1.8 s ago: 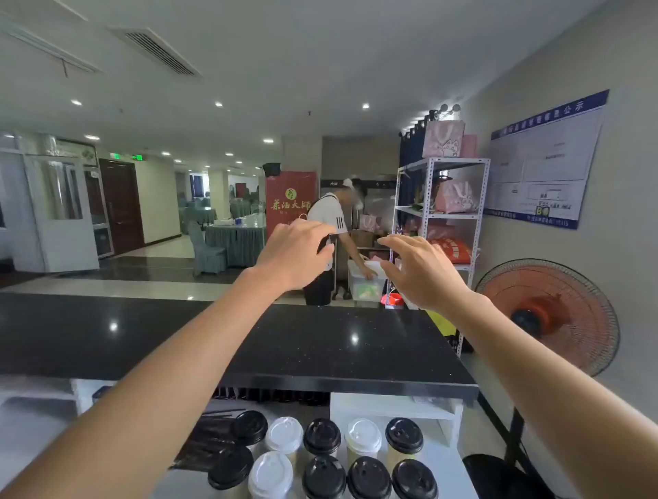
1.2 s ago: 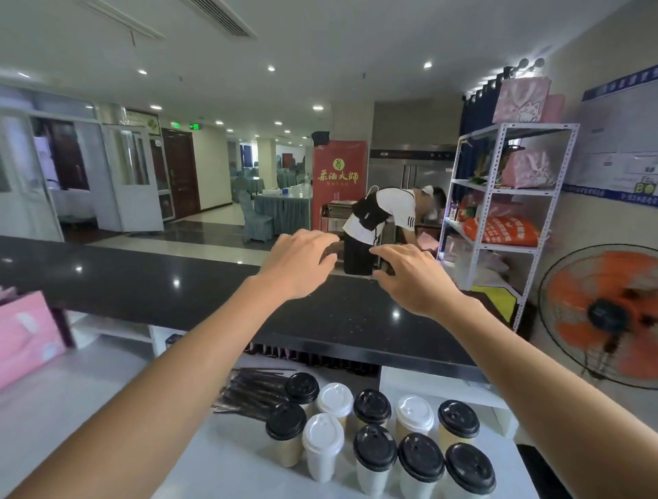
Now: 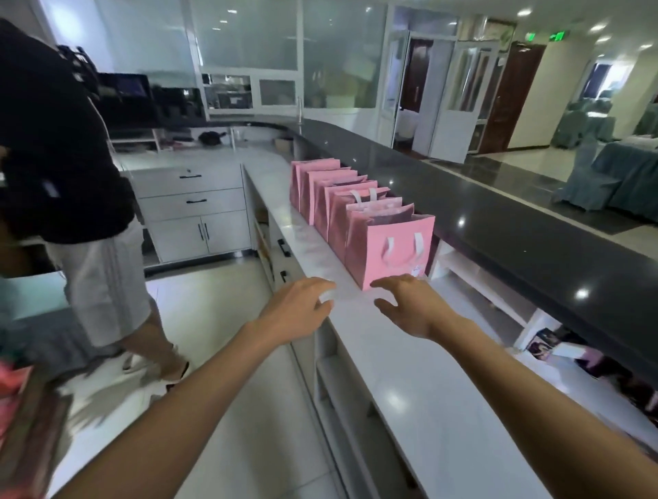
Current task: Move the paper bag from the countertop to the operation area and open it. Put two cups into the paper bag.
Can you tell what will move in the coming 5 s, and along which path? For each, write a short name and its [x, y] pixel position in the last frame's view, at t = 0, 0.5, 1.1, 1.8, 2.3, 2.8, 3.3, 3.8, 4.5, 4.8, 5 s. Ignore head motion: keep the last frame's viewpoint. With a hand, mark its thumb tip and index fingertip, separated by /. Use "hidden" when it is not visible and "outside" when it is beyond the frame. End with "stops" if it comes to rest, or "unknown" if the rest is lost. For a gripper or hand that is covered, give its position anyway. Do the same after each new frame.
pink paper bag with cat print: [391, 250] [391, 250] [389, 264] [410, 289] [451, 368] [520, 494] [537, 493] outside outside outside outside
left hand: [331, 299]/[334, 283] [340, 245]/[347, 238] [368, 229]/[380, 220] [385, 237]/[387, 245] [452, 325]/[455, 329] [457, 400]/[475, 409] [562, 446]/[572, 461] [627, 453]/[616, 468] outside/[655, 471] outside outside
right hand: [377, 298]/[372, 281] [387, 242]/[383, 234] [395, 230]/[387, 225] [426, 264]/[420, 257] [456, 357]/[464, 351] outside outside outside outside outside outside

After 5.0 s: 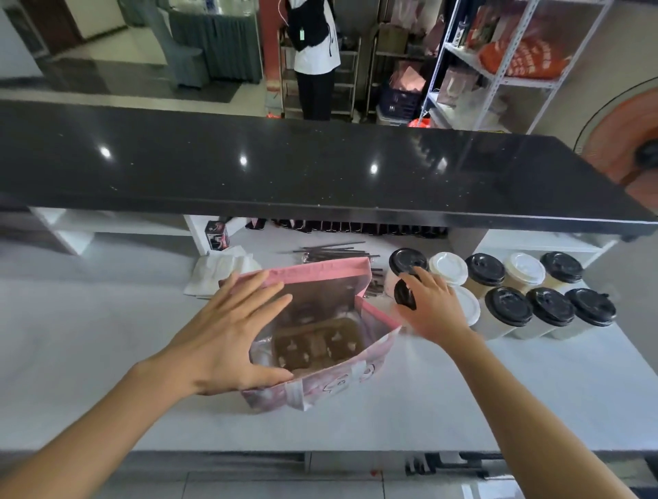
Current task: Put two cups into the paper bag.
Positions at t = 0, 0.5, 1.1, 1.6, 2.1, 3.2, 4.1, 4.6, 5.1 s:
pink paper bag with cat print: [319, 337] [301, 346] [273, 344] [277, 348] [279, 354] [307, 354] [327, 338] [304, 363] [278, 373]
tan paper cup with black lid: [406, 296] [331, 261] [278, 344] [282, 358] [278, 361] hidden hidden [276, 363] [276, 363]
white paper cup with black lid: [404, 268] [404, 268] [404, 268] [404, 268] [404, 268] [403, 265] [395, 265] [387, 273] [357, 339]
left hand: [295, 372]/[290, 287] [292, 364]/[278, 294] [260, 385]/[247, 284] [258, 391]/[251, 289] [258, 387]/[260, 296] [322, 352]/[324, 282] [336, 338]/[330, 267] [311, 368]/[307, 288] [292, 394]/[292, 303]
right hand: [398, 306]/[403, 276] [336, 275]/[359, 217] [279, 354]/[279, 317] [296, 368]/[272, 330] [286, 372]/[277, 334] [395, 274]/[389, 261] [397, 271]/[401, 236] [367, 301]/[397, 239] [313, 369]/[303, 309]

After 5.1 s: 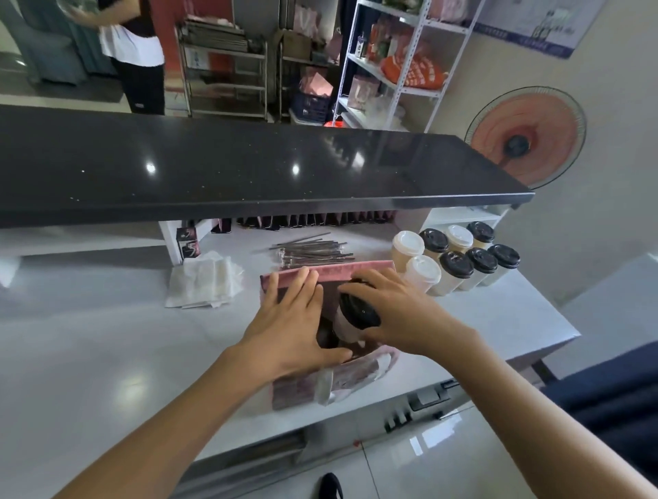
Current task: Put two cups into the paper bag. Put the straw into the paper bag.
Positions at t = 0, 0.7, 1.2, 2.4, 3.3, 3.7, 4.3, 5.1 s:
pink paper bag with cat print: [329, 340] [336, 338] [338, 339] [328, 341] [197, 308] [196, 299] stops
white paper cup with black lid: [355, 313] [349, 327] [358, 332] hidden hidden hidden [224, 277] [224, 277]
left hand: [352, 350]/[320, 282] [356, 362]/[321, 289] [358, 362]/[326, 291] [299, 354]/[274, 348] [152, 311]/[152, 282] [276, 261]/[276, 243] [328, 278]/[325, 277] [319, 303]/[316, 300]
right hand: [358, 329]/[338, 283] [350, 336]/[348, 303] [363, 338]/[357, 305] [327, 340]/[331, 335] [210, 299]/[203, 292] [308, 261]/[302, 255] [347, 273]/[342, 272] [330, 289]/[327, 288]

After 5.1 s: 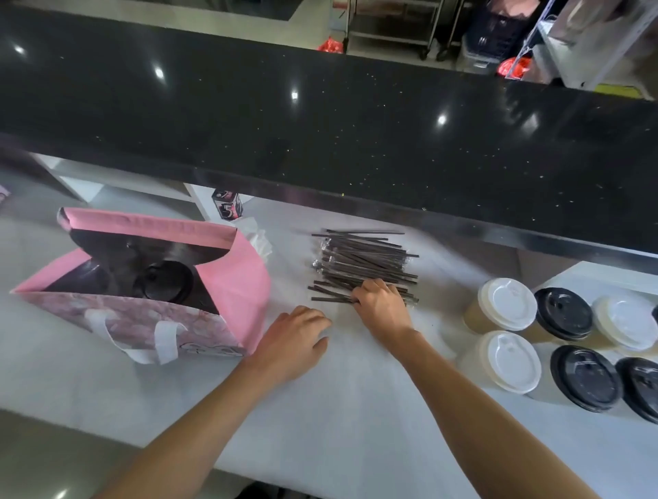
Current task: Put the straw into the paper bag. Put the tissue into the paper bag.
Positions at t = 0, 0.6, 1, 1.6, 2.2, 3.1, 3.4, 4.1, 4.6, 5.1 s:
pink paper bag with cat print: [154, 290] [154, 290] [154, 290] [154, 290] [167, 300] [140, 299] [162, 299] [49, 274] [33, 260] [33, 260]
wrapped black straws: [335, 296] [341, 293] [345, 291] [325, 237] [19, 206] [49, 318] hidden hidden hidden hidden
left hand: [324, 336]/[329, 326] [326, 337]/[332, 322] [326, 344]/[332, 327] [334, 320]/[344, 301] [96, 281]/[99, 281] [46, 338]/[62, 323] [64, 309]/[66, 303] outside outside/[19, 217] [211, 265]/[227, 257]
right hand: [364, 313]/[360, 309] [364, 300]/[358, 294] [361, 295]/[361, 295] [349, 258]/[351, 254] [112, 225]/[109, 218] [114, 280]/[122, 281] [151, 252]/[139, 212] [58, 197]/[48, 187] [73, 186]/[79, 177] [260, 243]/[256, 238]

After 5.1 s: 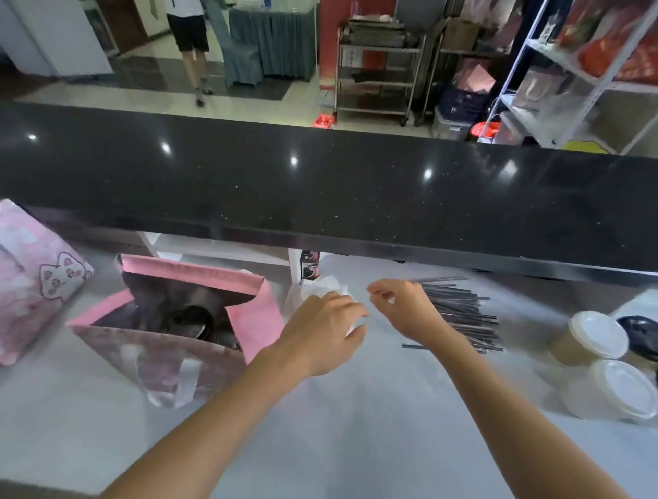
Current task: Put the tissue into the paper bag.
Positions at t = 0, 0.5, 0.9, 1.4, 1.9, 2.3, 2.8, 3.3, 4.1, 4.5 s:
white tissue: hidden [310, 305] [308, 307] [331, 315] [333, 364] [319, 368] [323, 371] [332, 362] [347, 357] [352, 375]
white tissue: hidden hidden hidden hidden [322, 302] [322, 302] [325, 307] [349, 298] [386, 307] [381, 345]
folded white tissue: hidden hidden hidden hidden hidden hidden hidden [375, 330] [388, 386] [388, 386]
left hand: [361, 322]/[363, 314] [325, 352]/[321, 327] [326, 362]/[323, 335] [324, 343]/[299, 295] [317, 367]/[320, 366] [312, 381]/[316, 381] [317, 379]/[321, 379] [325, 368]/[328, 367] [334, 362]/[338, 362] [337, 379]/[341, 378]
right hand: [377, 298]/[369, 294] [329, 303]/[326, 293] [322, 299]/[325, 285] [353, 319]/[351, 320] [352, 309]/[349, 301] [313, 335]/[305, 312] [327, 314]/[321, 312] [363, 286]/[355, 286] [393, 302]/[390, 299] [384, 342]/[385, 357]

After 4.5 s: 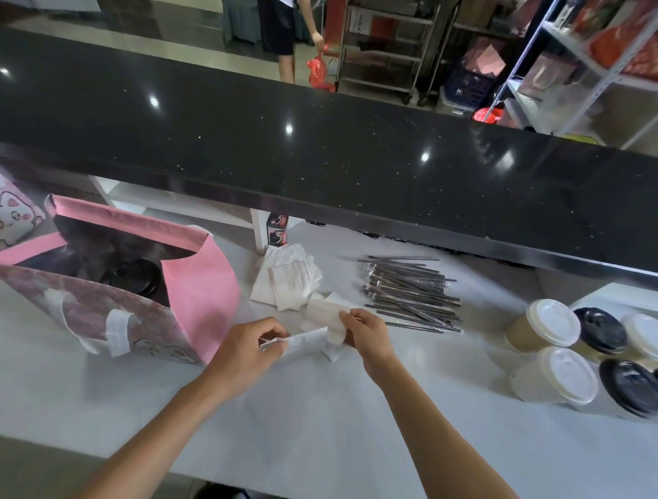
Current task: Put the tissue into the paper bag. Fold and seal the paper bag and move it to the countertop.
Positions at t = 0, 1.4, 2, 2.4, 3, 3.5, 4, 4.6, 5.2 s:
pink paper bag with cat print: [129, 286] [129, 286] [129, 286] [129, 286] [128, 295] [126, 302] [129, 294] [149, 288] [141, 300]
white tissue: [299, 342] [299, 327] [296, 324] [236, 229] [66, 250] [90, 284] [62, 297] [62, 297] hidden
white tissue: [331, 314] [311, 325] [304, 320] [245, 213] [63, 240] [93, 278] [67, 292] [67, 292] hidden
left hand: [283, 345]/[287, 344] [284, 343]/[288, 342] [285, 312]/[291, 305] [178, 240]/[190, 222] [7, 302]/[15, 298] outside outside [26, 275]/[28, 210] [54, 267]/[48, 195]
right hand: [339, 313]/[339, 327] [328, 324]/[315, 324] [320, 314]/[313, 316] [275, 208]/[260, 212] [95, 226]/[93, 233] [120, 300]/[118, 300] [79, 284]/[74, 263] [137, 223]/[123, 194] [95, 240]/[90, 235]

